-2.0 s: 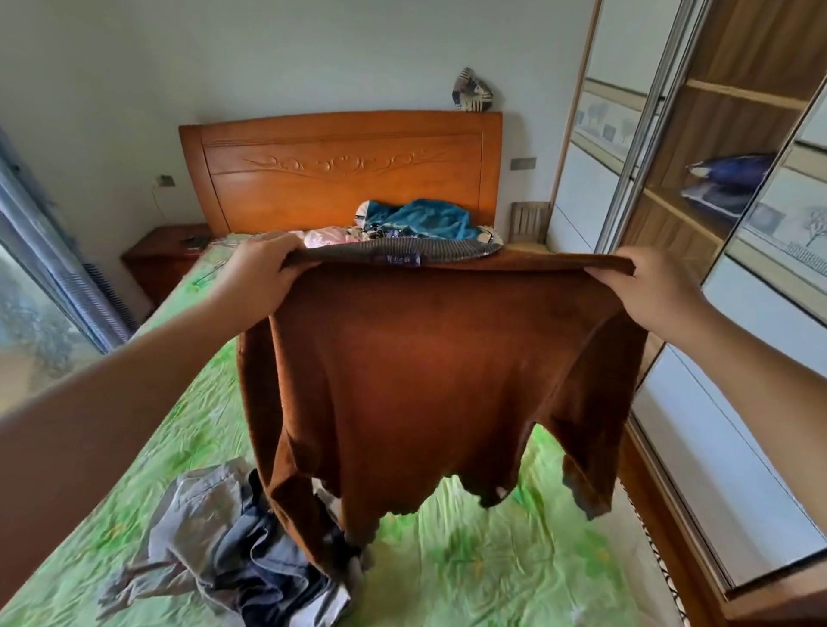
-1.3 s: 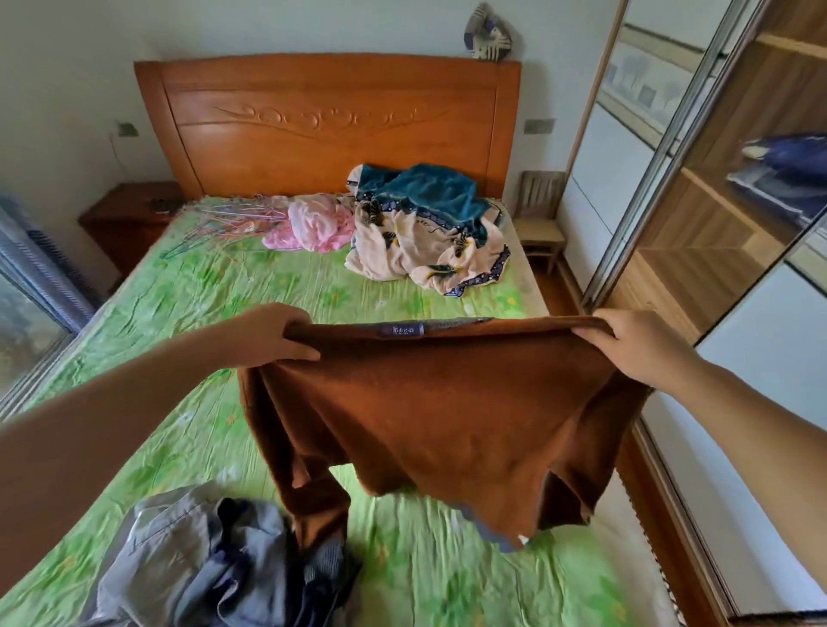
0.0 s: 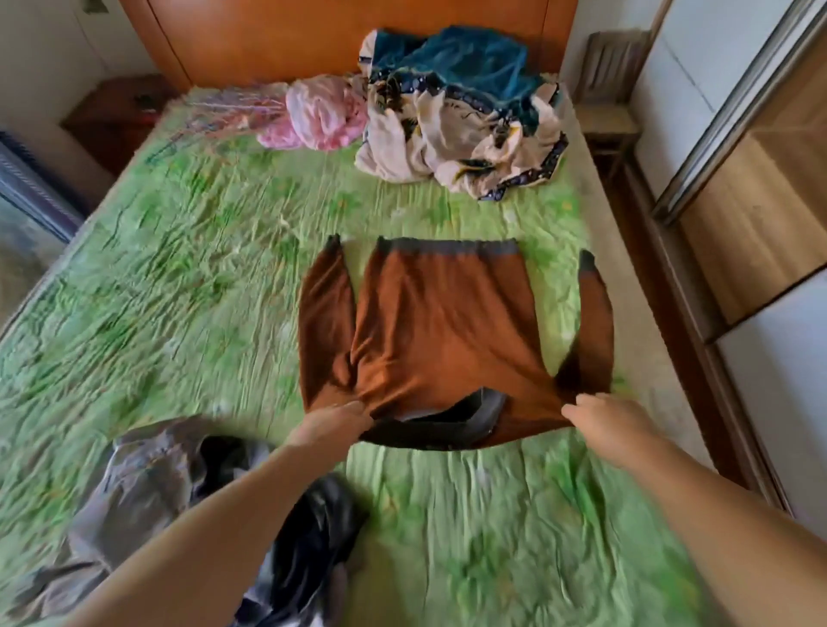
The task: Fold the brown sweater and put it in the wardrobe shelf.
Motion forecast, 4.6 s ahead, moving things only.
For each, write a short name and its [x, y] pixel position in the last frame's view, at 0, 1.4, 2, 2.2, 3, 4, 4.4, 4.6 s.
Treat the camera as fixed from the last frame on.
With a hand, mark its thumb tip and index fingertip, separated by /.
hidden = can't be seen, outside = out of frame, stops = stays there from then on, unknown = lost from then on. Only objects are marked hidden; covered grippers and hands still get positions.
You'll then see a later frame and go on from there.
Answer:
brown sweater with grey trim: [450, 339] [449, 364] [451, 363] [452, 359] [452, 359] [407, 376] [447, 364] [448, 370]
left hand: [352, 429]/[369, 425] [410, 292]/[395, 273] [369, 271]/[370, 265] [387, 288]/[383, 270] [410, 413]/[401, 385] [337, 407]/[326, 378] [405, 427]/[401, 405] [377, 387]/[374, 363]
right hand: [596, 424]/[573, 419] [472, 298]/[488, 275] [527, 273]/[521, 269] [505, 291]/[511, 277] [441, 421]/[453, 393] [315, 341]/[308, 344] [438, 375]/[433, 351] [418, 350]/[412, 336]

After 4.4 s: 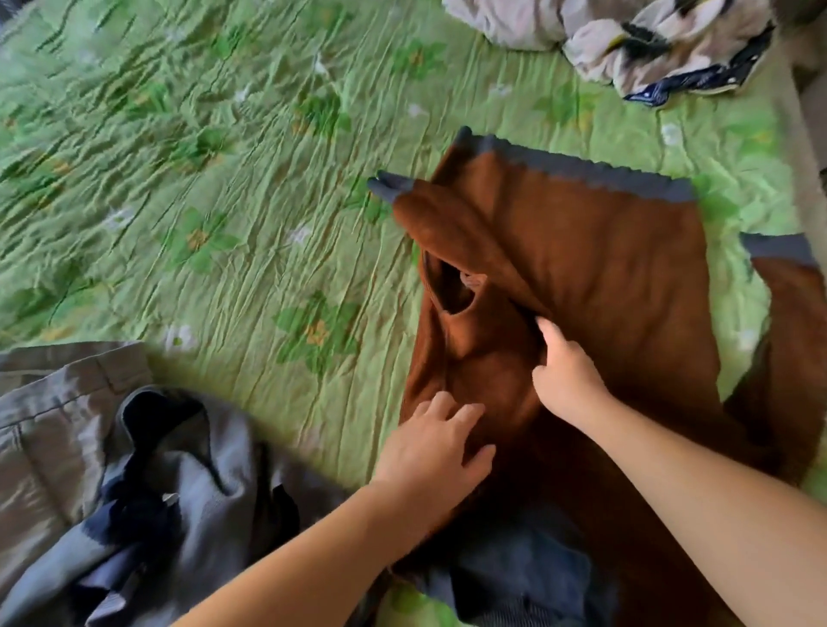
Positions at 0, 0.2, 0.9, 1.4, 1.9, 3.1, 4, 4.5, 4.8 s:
brown sweater with grey trim: [575, 349] [572, 359] [559, 339] [558, 333] [560, 340] [550, 365] [561, 358] [600, 360] [550, 353]
left hand: [492, 445]/[482, 400] [445, 361]/[444, 318] [422, 305]/[408, 317] [430, 290]/[417, 310] [416, 291]/[408, 308] [483, 516]/[474, 440] [759, 547]/[759, 534] [714, 486]/[725, 438] [625, 487]/[624, 437]
right hand: [544, 361]/[538, 318] [518, 312]/[509, 287] [535, 251]/[530, 244] [541, 170]/[536, 152] [514, 268]/[521, 268] [677, 507]/[699, 476] [801, 421]/[780, 372] [749, 269]/[747, 221] [626, 365]/[627, 332]

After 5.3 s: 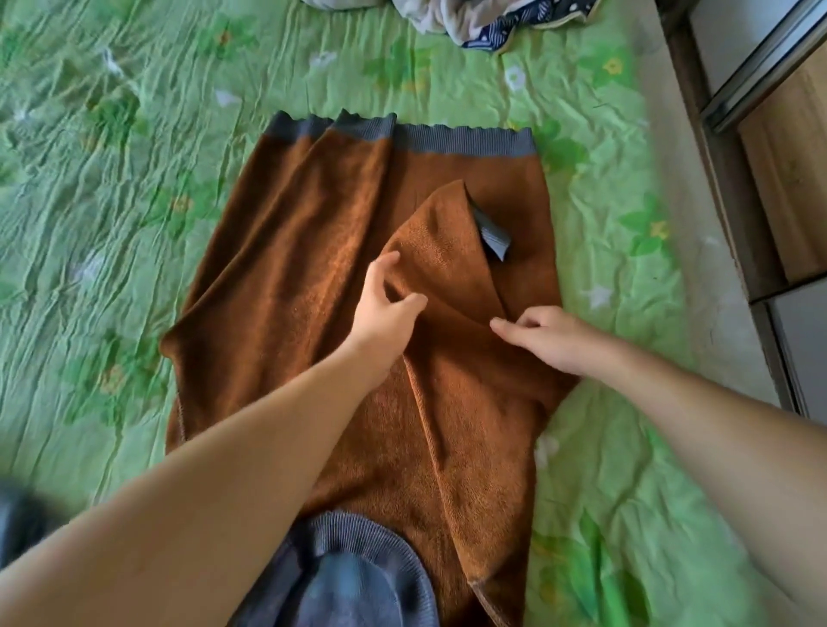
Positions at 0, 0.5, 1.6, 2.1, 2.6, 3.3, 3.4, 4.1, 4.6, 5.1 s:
brown sweater with grey trim: [375, 356] [375, 343] [368, 356] [371, 359] [365, 374] [357, 386] [357, 388] [349, 409] [373, 342] [387, 466]
left hand: [422, 295]/[401, 254] [385, 201]/[395, 168] [446, 523]/[454, 497] [372, 590]/[380, 523] outside/[262, 549] [169, 592]/[240, 509] [168, 584]/[239, 513] [137, 510]/[175, 482] [230, 455]/[260, 391] [219, 602]/[259, 554]
right hand: [489, 321]/[514, 341] [433, 169]/[434, 157] [523, 359]/[522, 314] [448, 517]/[440, 463] [530, 576]/[453, 516] [524, 567]/[497, 535] [523, 571]/[499, 541] [565, 516]/[516, 478] [519, 462]/[480, 409] [524, 614]/[503, 580]

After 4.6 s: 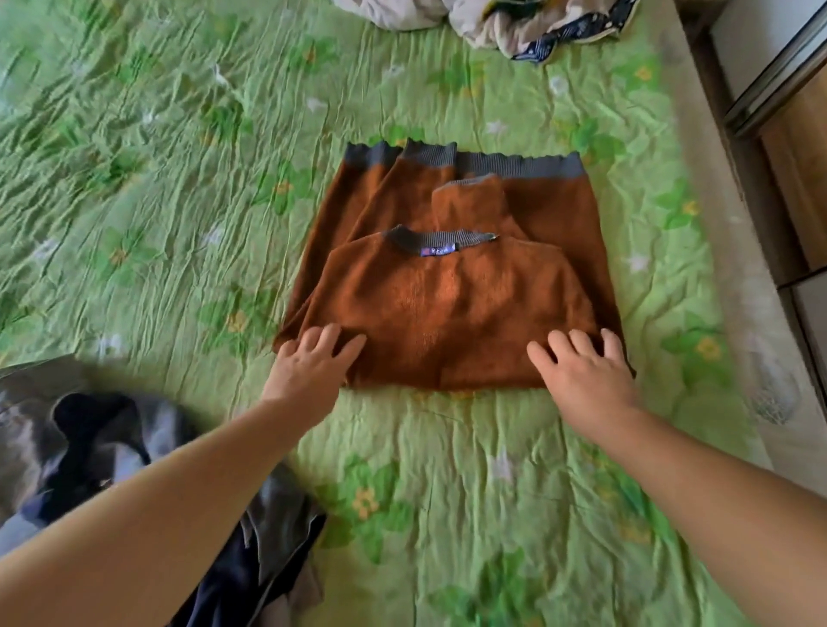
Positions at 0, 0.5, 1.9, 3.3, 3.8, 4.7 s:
brown sweater with grey trim: [452, 291] [468, 385] [491, 481] [486, 481] [486, 483] [485, 409]
left hand: [335, 381]/[359, 330] [340, 483]/[364, 454] [448, 348]/[437, 326] [367, 480]/[345, 455] [360, 495]/[358, 484] [361, 397]/[340, 369]
right hand: [575, 389]/[539, 348] [586, 498]/[564, 479] [532, 334]/[539, 308] [593, 508]/[603, 501] [604, 524]/[610, 506] [603, 423]/[633, 400]

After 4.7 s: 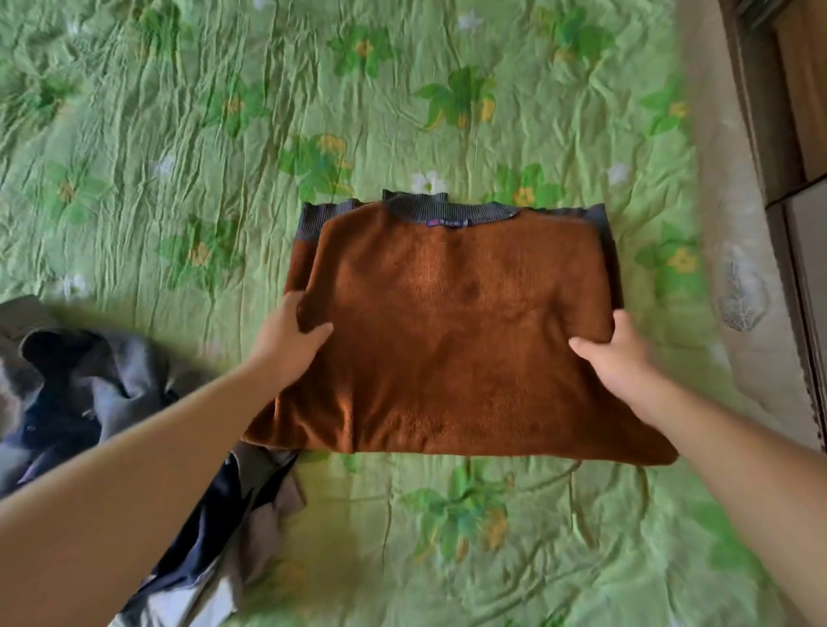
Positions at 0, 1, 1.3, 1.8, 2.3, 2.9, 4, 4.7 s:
brown sweater with grey trim: [455, 330] [488, 421] [491, 433] [495, 432] [481, 420] [465, 432] [587, 433] [595, 427]
left hand: [331, 324]/[309, 298] [342, 484]/[326, 470] [349, 482]/[316, 448] [347, 334]/[339, 324] [351, 411]/[303, 371] [346, 523]/[314, 491] [715, 579]/[708, 505] [609, 549]/[605, 491]
right hand: [570, 337]/[603, 315] [653, 499]/[675, 485] [631, 482]/[664, 460] [606, 330]/[618, 315] [473, 446]/[471, 384] [339, 386]/[286, 367] [640, 371]/[606, 372] [562, 409]/[548, 361]

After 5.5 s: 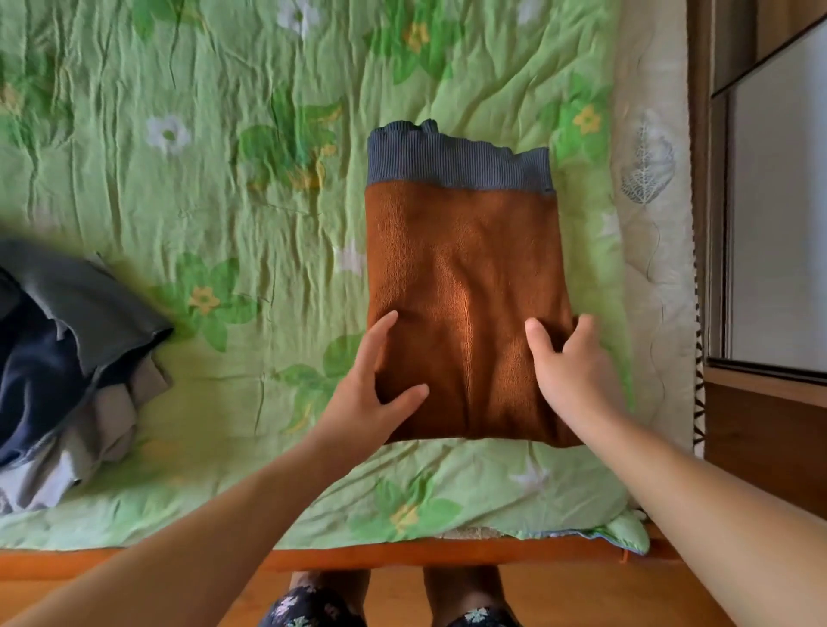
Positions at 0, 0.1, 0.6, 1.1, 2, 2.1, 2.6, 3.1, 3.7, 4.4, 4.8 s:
brown sweater with grey trim: [465, 291] [467, 290] [468, 291] [475, 294] [456, 297] [456, 300] [459, 302] [440, 260] [420, 261] [403, 280] [397, 282]
left hand: [423, 388]/[400, 316] [419, 403]/[399, 322] [414, 404]/[396, 324] [418, 405]/[404, 322] [379, 399]/[370, 303] [386, 357]/[369, 272] [395, 229]/[414, 184] [381, 195]/[374, 116] [310, 268]/[296, 243] [342, 272]/[320, 216] [302, 250]/[243, 211]
right hand: [535, 320]/[570, 323] [536, 341]/[565, 359] [579, 344]/[591, 367] [599, 374]/[611, 414] [493, 292]/[507, 288] [492, 281]/[501, 288] [498, 230]/[505, 229] [557, 209]/[547, 203] [549, 228]/[530, 234] [402, 271]/[413, 210] [515, 244]/[565, 224]

